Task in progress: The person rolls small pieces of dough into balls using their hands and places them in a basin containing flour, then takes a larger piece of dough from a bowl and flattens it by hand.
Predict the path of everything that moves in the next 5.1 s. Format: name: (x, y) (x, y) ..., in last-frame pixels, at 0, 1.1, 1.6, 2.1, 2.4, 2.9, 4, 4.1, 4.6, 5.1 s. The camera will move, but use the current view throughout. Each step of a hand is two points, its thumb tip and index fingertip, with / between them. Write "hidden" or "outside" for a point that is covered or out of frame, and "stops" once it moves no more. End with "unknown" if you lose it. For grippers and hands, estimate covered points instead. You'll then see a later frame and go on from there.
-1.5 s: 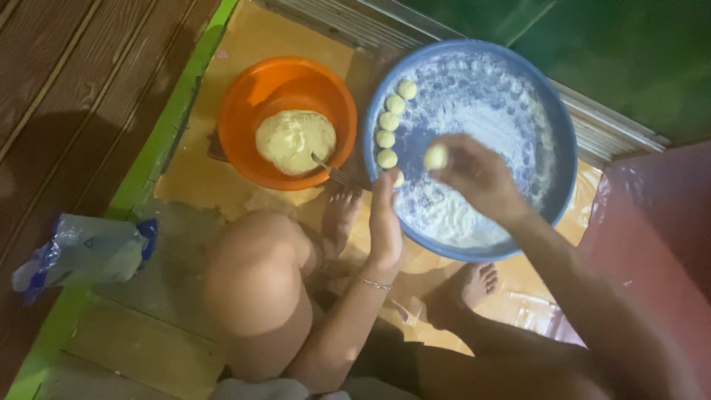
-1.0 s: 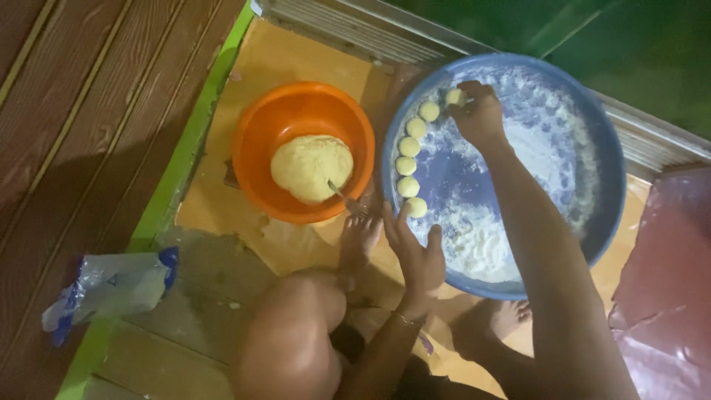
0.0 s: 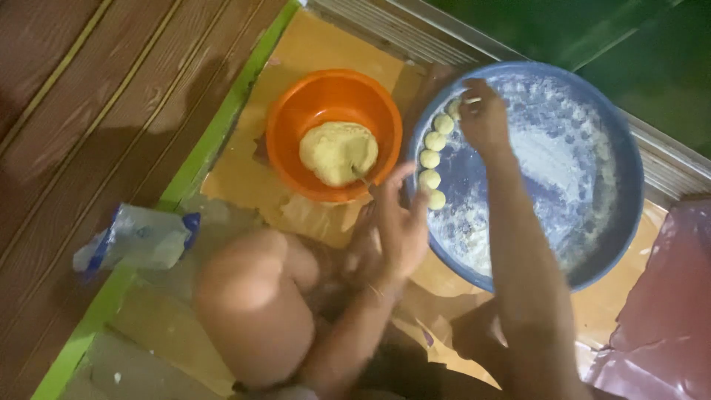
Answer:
metal knife: (363, 179) (360, 163) (355, 150) (351, 142) (351, 153) (354, 144) (352, 157) (353, 155) (344, 155) (338, 159)
left hand: (426, 180)/(412, 161) (351, 133)/(353, 125) (339, 119)/(352, 124) (335, 120)/(350, 123) (328, 117)/(341, 119) (342, 116)/(350, 127) (333, 121)/(331, 124) (334, 120)/(330, 124) (310, 136)/(309, 131) (330, 132)/(324, 134)
right hand: (465, 102)/(463, 80) (372, 183)/(372, 192) (367, 173)/(358, 170) (361, 156)/(359, 162) (363, 181)/(356, 187) (363, 165)/(365, 164) (361, 178)/(357, 176) (363, 180)/(359, 177) (360, 178)/(354, 175) (354, 185)/(346, 185)

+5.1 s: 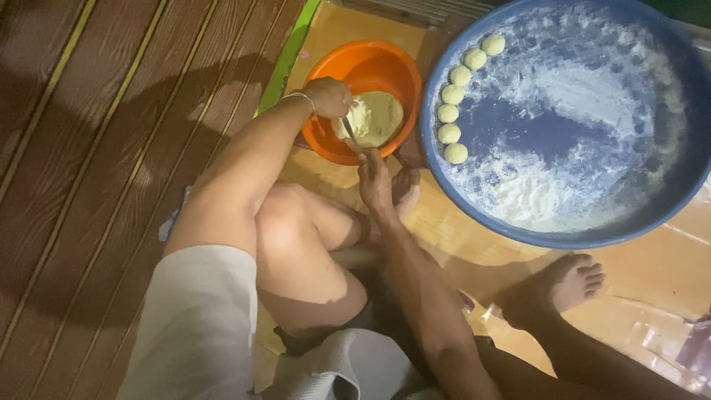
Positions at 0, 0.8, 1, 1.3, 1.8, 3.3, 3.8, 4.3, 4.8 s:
metal knife: (352, 136) (372, 128) (379, 135) (373, 131) hidden (395, 142) stops
larger piece of dough: (343, 104) (348, 71) (369, 70) (415, 69) (585, 65) hidden hidden hidden hidden
left hand: (341, 109)/(336, 111) (346, 59)/(363, 65) (376, 37)/(367, 41) outside outside (518, 185)/(631, 165) (477, 161)/(582, 138) (485, 169)/(598, 155) (479, 170)/(607, 161)
right hand: (364, 154)/(359, 157) (385, 140)/(380, 151) (389, 147)/(389, 151) (370, 152)/(378, 144) outside (468, 273)/(426, 250) (445, 273)/(415, 246) (444, 253)/(420, 234) (450, 268)/(429, 242)

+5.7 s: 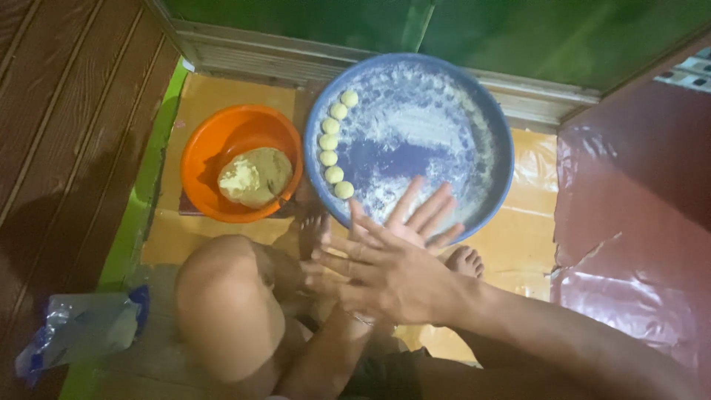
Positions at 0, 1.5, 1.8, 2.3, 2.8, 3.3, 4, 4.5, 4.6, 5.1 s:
larger piece of dough: hidden (406, 225) (415, 216) (411, 225) (420, 223) (422, 217) (416, 210) (452, 191) (457, 188) (486, 124)
tiny dough scrap: hidden hidden hidden hidden hidden hidden hidden (314, 177) (297, 168) hidden
left hand: (345, 201)/(415, 172) (409, 219)/(405, 206) (424, 228)/(404, 193) (407, 213)/(406, 206) (414, 219)/(412, 210) (422, 222)/(413, 208) (390, 212)/(389, 198) (312, 175)/(309, 172) (292, 168)/(290, 166) (276, 135)/(275, 137)
right hand: (351, 289)/(311, 272) (413, 209)/(427, 240) (415, 198)/(436, 235) (413, 205)/(438, 238) (431, 200)/(437, 224) (415, 205)/(409, 200) (411, 213)/(401, 201) (458, 208)/(446, 185) (457, 203)/(449, 177) (484, 121)/(485, 106)

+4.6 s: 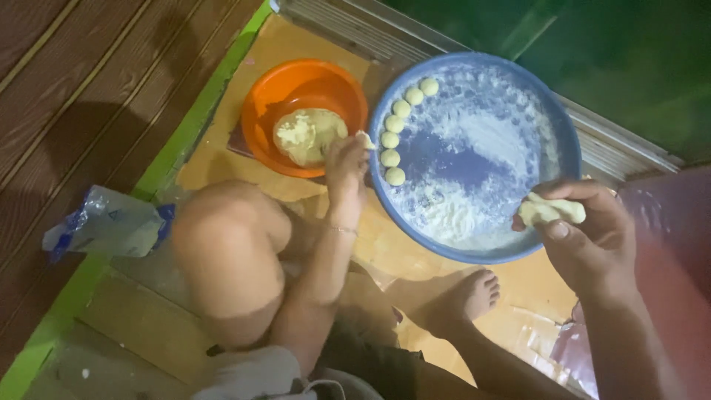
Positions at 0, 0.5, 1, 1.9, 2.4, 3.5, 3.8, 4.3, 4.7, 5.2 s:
larger piece of dough: (551, 210) (604, 155) (628, 140) (611, 190) (600, 183) (584, 184) (575, 192) (586, 186) (565, 193) (599, 189)
left hand: (362, 138)/(359, 135) (346, 101)/(343, 103) (593, 154)/(596, 117) (626, 174)/(630, 153) (638, 155)/(636, 157) (624, 182)/(627, 181) (613, 188)/(599, 185) (610, 198)/(603, 188) (615, 162)/(617, 162) (618, 196)/(617, 180)
right hand: (545, 224)/(546, 196) (605, 151)/(609, 136) (636, 133)/(650, 117) (637, 163)/(638, 155) (621, 166)/(604, 179) (597, 169)/(559, 212) (609, 165)/(578, 209) (609, 162)/(587, 206) (581, 174)/(565, 209) (607, 163)/(550, 211)

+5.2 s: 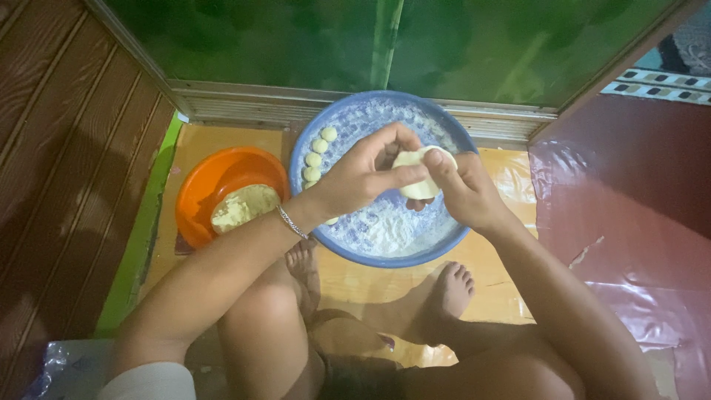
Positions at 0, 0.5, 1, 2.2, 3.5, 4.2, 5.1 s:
larger piece of dough: (422, 173) (419, 176) (416, 177) (421, 165) (413, 170) (427, 160) (456, 196)
left hand: (426, 174)/(426, 163) (417, 161)/(423, 164) (424, 172)/(420, 176) (417, 165)/(422, 155) (409, 162)/(413, 141) (425, 149)/(427, 156) (458, 200)/(450, 189)
right hand: (419, 153)/(410, 202) (434, 152)/(431, 202) (437, 152)/(433, 190) (439, 146)/(418, 191) (430, 144)/(438, 188) (434, 148)/(430, 170) (462, 175)/(463, 176)

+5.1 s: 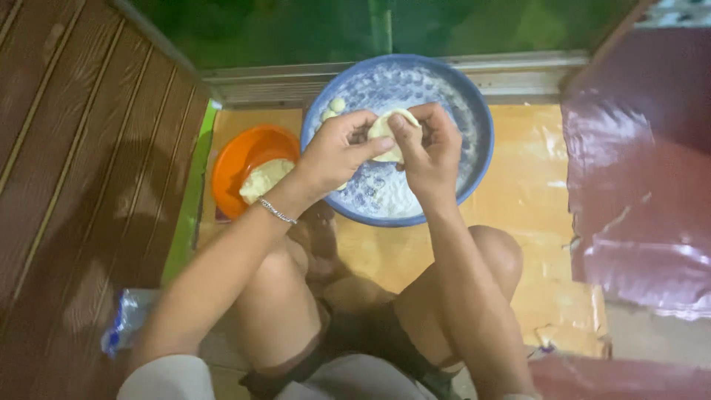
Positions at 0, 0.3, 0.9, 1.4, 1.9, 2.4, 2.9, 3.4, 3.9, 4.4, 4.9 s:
larger piece of dough: (392, 136) (392, 126) (371, 136) (374, 118) (374, 98) (367, 100) (371, 89) (359, 98) stops
left hand: (392, 140)/(389, 130) (397, 130)/(396, 124) (362, 122)/(374, 124) (368, 106)/(372, 106) (370, 96)/(374, 92) (364, 85)/(369, 95) (368, 88)/(365, 100) (358, 76)/(362, 91) (358, 78)/(362, 96) (351, 74)/(357, 90) (358, 76)/(361, 87)
right hand: (395, 115)/(400, 116) (409, 110)/(392, 124) (394, 110)/(383, 105) (381, 95)/(387, 113) (394, 76)/(384, 95) (391, 67)/(379, 89) (410, 63)/(391, 75) (383, 67)/(375, 78) (380, 76)/(375, 82) (378, 78)/(374, 83) (386, 71)/(381, 75)

